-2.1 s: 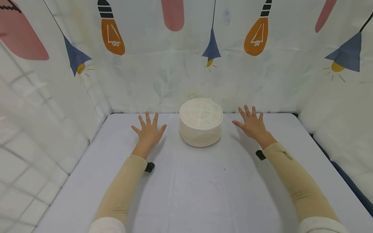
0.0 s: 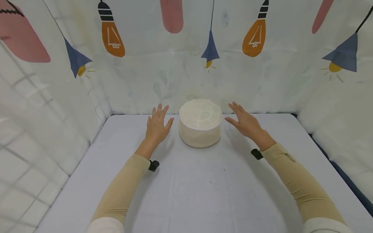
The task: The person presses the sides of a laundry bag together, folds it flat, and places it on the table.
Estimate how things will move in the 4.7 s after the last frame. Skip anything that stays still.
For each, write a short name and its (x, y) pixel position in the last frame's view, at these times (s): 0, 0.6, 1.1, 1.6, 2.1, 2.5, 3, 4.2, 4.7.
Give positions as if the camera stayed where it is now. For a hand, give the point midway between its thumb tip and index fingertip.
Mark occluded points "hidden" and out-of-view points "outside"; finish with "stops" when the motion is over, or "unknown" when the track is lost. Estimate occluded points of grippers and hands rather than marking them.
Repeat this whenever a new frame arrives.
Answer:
right hand: (223, 111) (221, 111) (220, 109) (217, 108) (217, 109) (216, 111) (216, 112) stops

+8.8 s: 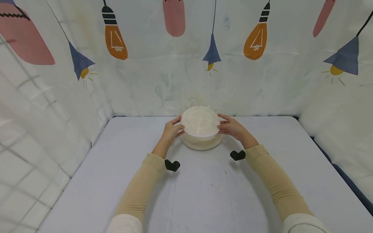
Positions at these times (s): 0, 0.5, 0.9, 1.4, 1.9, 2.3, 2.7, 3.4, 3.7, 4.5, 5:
left hand: (177, 122) (177, 122) (177, 123) (177, 124) (177, 124) (177, 125) (177, 126) (178, 127) stops

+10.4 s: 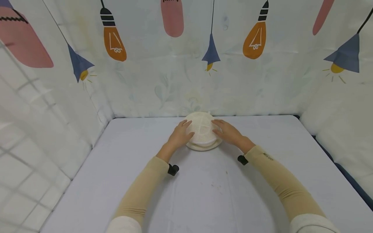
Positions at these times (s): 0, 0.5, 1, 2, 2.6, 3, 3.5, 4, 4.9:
right hand: (208, 126) (203, 126) (199, 127) (200, 131) unknown

